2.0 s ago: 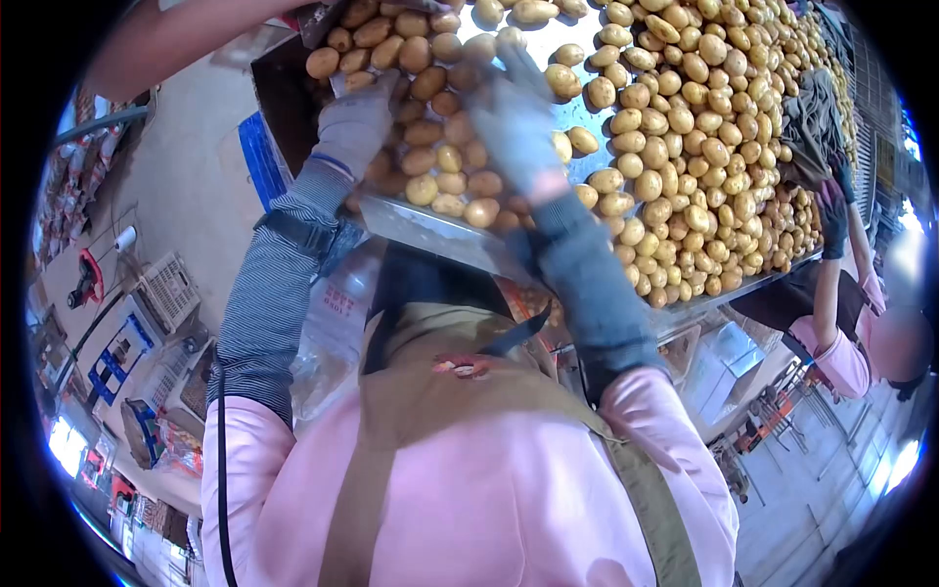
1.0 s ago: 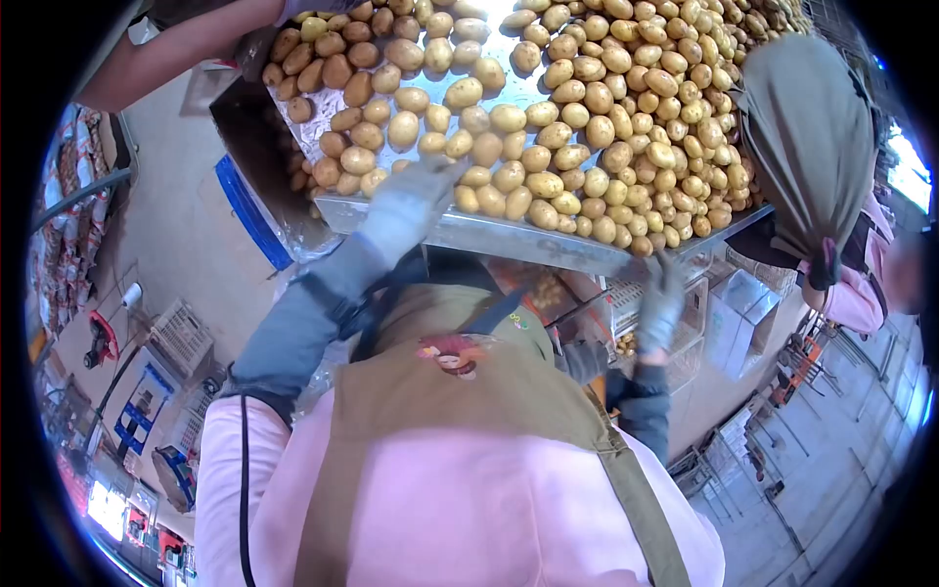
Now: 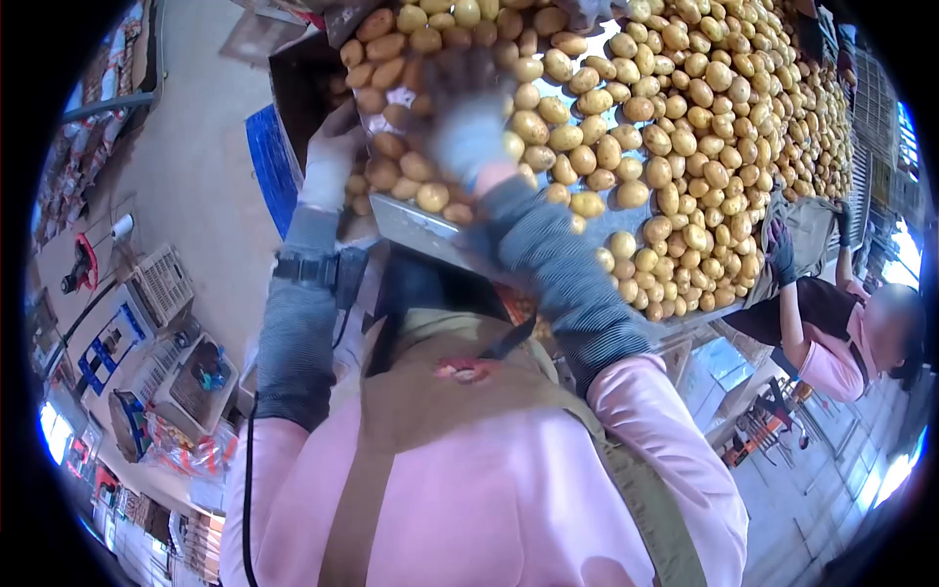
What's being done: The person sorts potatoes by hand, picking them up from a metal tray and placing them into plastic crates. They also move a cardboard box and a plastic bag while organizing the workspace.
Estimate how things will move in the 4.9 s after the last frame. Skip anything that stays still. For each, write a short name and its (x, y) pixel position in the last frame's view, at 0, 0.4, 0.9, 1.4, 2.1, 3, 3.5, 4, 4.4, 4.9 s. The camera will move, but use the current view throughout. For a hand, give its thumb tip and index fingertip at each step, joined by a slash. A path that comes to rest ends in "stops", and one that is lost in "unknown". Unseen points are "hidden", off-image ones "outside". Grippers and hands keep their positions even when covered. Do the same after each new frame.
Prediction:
small oval potato: hidden hidden (427, 195) (437, 212) (399, 216) (547, 366) (585, 404) (635, 404) hidden hidden
blemished yellow potato: hidden hidden hidden (549, 63) (524, 108) (623, 388) hidden hidden hidden hidden
left hand: (361, 135)/(356, 103) (333, 127)/(334, 103) (419, 166)/(444, 176) (447, 202)/(445, 156) (436, 199)/(442, 143) (558, 278)/(575, 276) (599, 411)/(612, 396) (479, 298)/(483, 283) (355, 188)/(352, 172) (364, 122)/(359, 114)
right hand: (419, 114)/(434, 81) (468, 64)/(469, 53) (517, 108)/(513, 86) (443, 193)/(446, 166) (513, 119)/(510, 104) (601, 382)/(613, 359) (589, 406)/(576, 382) (648, 399)/(643, 393) (683, 349)/(699, 343) (448, 105)/(467, 63)

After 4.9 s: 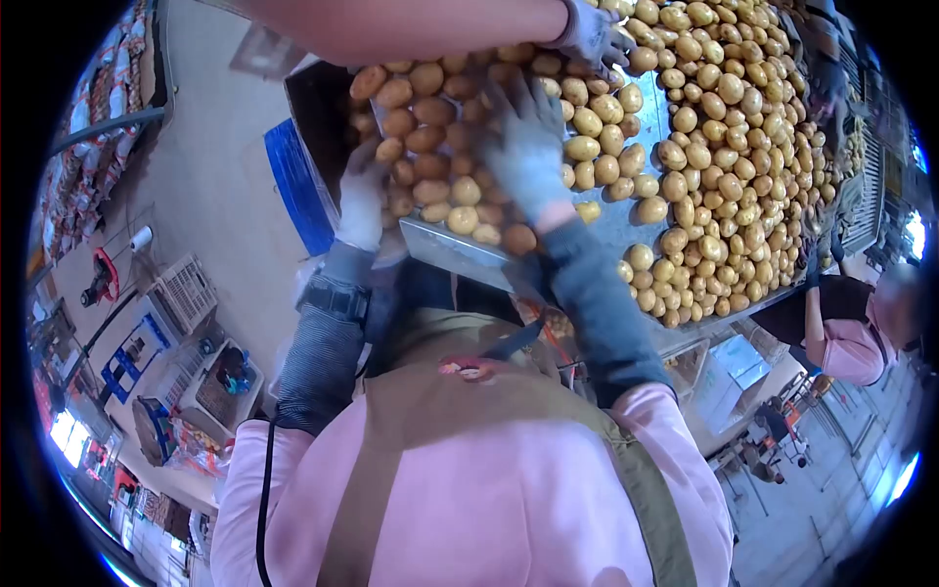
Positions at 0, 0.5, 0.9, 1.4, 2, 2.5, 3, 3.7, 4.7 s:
yellow potato: hidden hidden (528, 96) (530, 94) (650, 372) (740, 475) hidden hidden hidden
left hand: (389, 149)/(383, 139) (367, 155)/(379, 142) (387, 171)/(379, 153) (440, 183)/(425, 151) (597, 303)/(592, 284) (587, 304)/(579, 289) (480, 255)/(463, 208) (363, 171)/(368, 156) (404, 143)/(376, 131)
right hand: (471, 133)/(488, 91) (464, 196)/(455, 166) (476, 237)/(478, 215) (511, 137)/(513, 125) (637, 366)/(639, 351) (719, 479)/(719, 467) (543, 288)/(562, 249) (498, 242)/(499, 205) (496, 119)/(502, 112)

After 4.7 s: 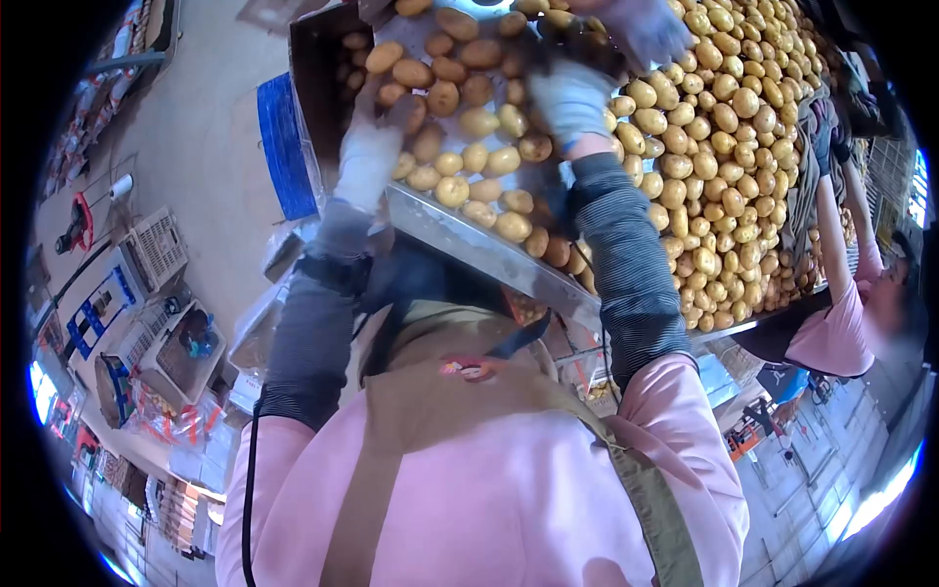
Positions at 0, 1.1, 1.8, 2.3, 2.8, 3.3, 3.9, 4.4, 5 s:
left hand: (405, 100)/(376, 85) (393, 118)/(381, 95) (432, 136)/(416, 108) (495, 198)/(493, 184) (453, 181)/(453, 144) (434, 193)/(440, 174) (419, 156)/(427, 142) (392, 137)/(411, 140) (474, 194)/(481, 164)
right hand: (508, 90)/(515, 85) (503, 221)/(512, 184) (539, 238)/(555, 201) (511, 239)/(543, 179) (590, 252)/(609, 235) (494, 152)/(500, 124) (519, 183)/(525, 155) (510, 220)/(520, 180) (530, 215)/(550, 171)

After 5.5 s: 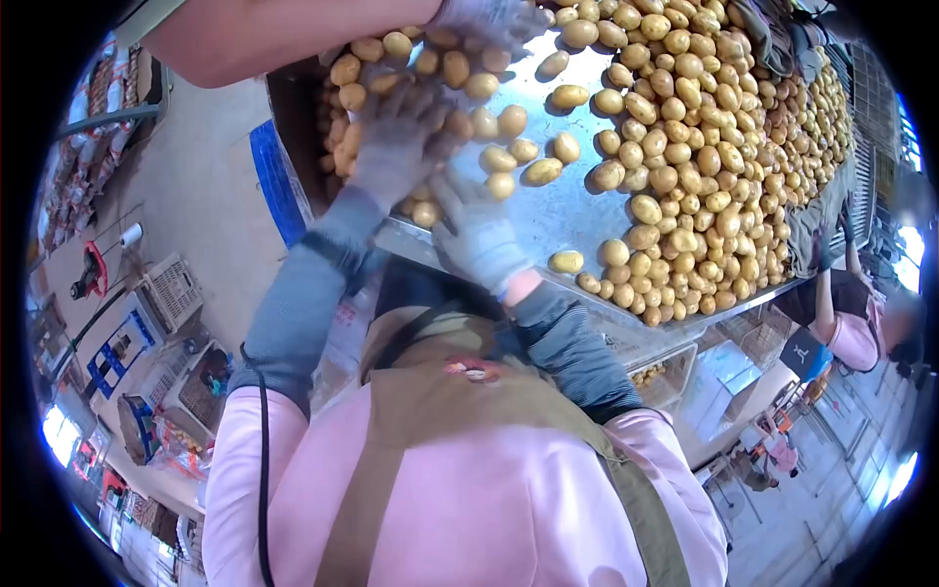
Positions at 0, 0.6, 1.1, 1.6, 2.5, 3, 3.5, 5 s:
small yellow potato: hidden hidden (613, 141) (613, 229) (600, 354) hidden hidden hidden
left hand: (443, 134)/(439, 100) (420, 211)/(427, 188) (492, 236)/(500, 222) (569, 268)/(576, 252) (591, 349)/(603, 331) (527, 302)/(532, 288) (541, 268)/(544, 259) (448, 164)/(446, 145)
right hand: (450, 226)/(448, 184) (597, 236)/(610, 205) (608, 156)/(607, 145) (650, 313)/(653, 304) (602, 353)/(606, 334) (622, 243)/(625, 231) (622, 287)/(636, 272) (514, 233)/(513, 208)

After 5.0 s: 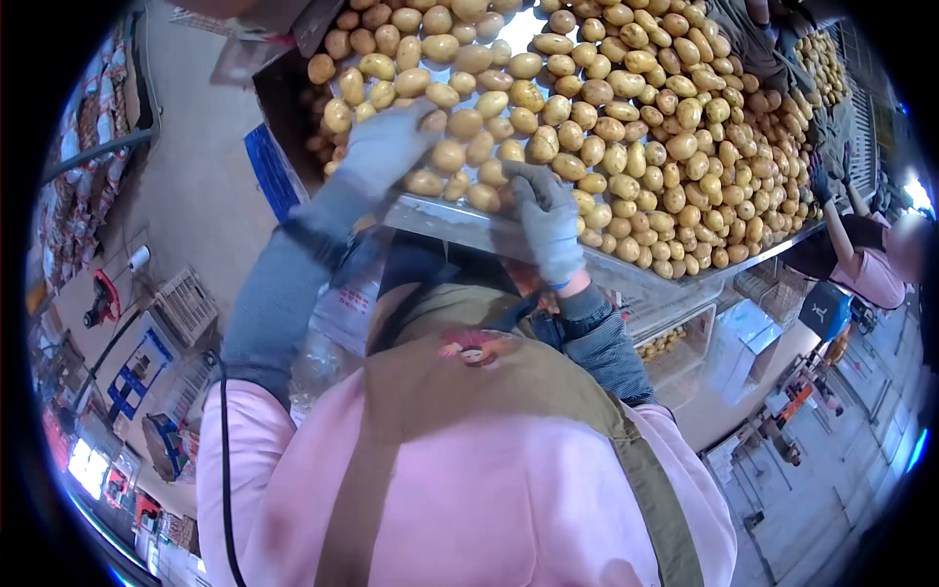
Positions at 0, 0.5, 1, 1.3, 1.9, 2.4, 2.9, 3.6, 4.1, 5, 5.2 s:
handful of round potatoes: hidden hidden (525, 239) (551, 216) (553, 204) (529, 207) (652, 296) (771, 417) hidden hidden hidden
left hand: (437, 131)/(434, 114) (454, 166)/(464, 145) (466, 170)/(465, 143) (506, 80)/(488, 57) (485, 52)/(474, 14) (497, 160)/(506, 125) (471, 149)/(475, 117) (474, 242)/(473, 208) (343, 153)/(343, 141) (378, 149)/(379, 127) (442, 163)/(459, 155)
right hand: (511, 190)/(507, 165) (649, 316)/(645, 308) (508, 247)/(511, 207) (523, 220)/(533, 181) (535, 204)/(549, 151) (586, 188)/(530, 162) (679, 318)/(672, 296) (748, 387)/(746, 370) (478, 236)/(486, 202) (464, 114)/(467, 94) (520, 136)/(520, 110)

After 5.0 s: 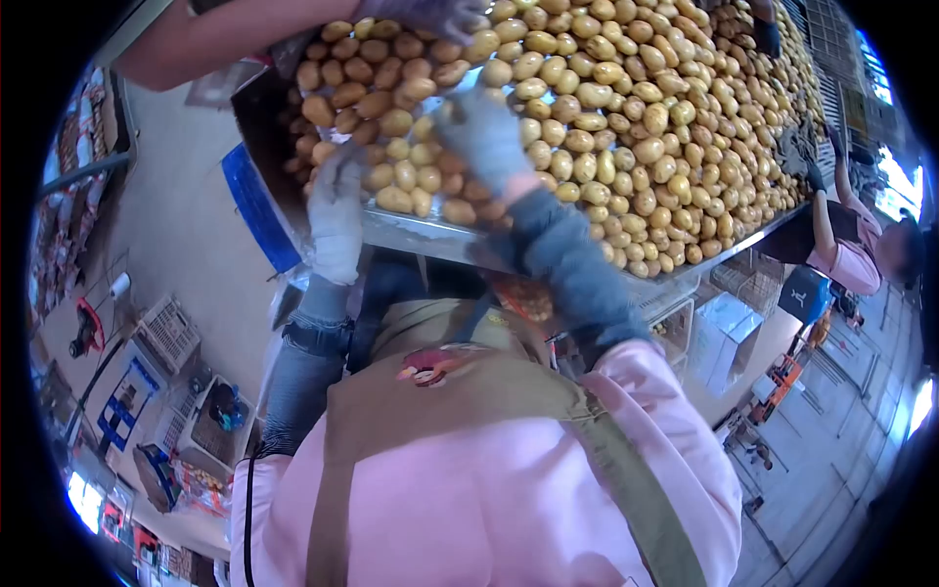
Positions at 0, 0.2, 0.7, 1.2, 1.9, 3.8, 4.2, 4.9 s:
round yellow potato: hidden hidden hidden hidden hidden (653, 345) (770, 390) hidden
left hand: (359, 169)/(359, 148) (422, 181)/(437, 172) (513, 79)/(513, 65) (582, 242)/(591, 219) (508, 183)/(517, 160) (351, 198)/(337, 168) (347, 186)/(333, 156) (312, 153)/(303, 137)
right hand: (440, 131)/(442, 112) (494, 150)/(493, 126) (541, 138)/(540, 127) (558, 234)/(557, 209) (599, 260)/(597, 248) (645, 346)/(656, 328) (730, 332)/(733, 319) (338, 103)/(343, 83)

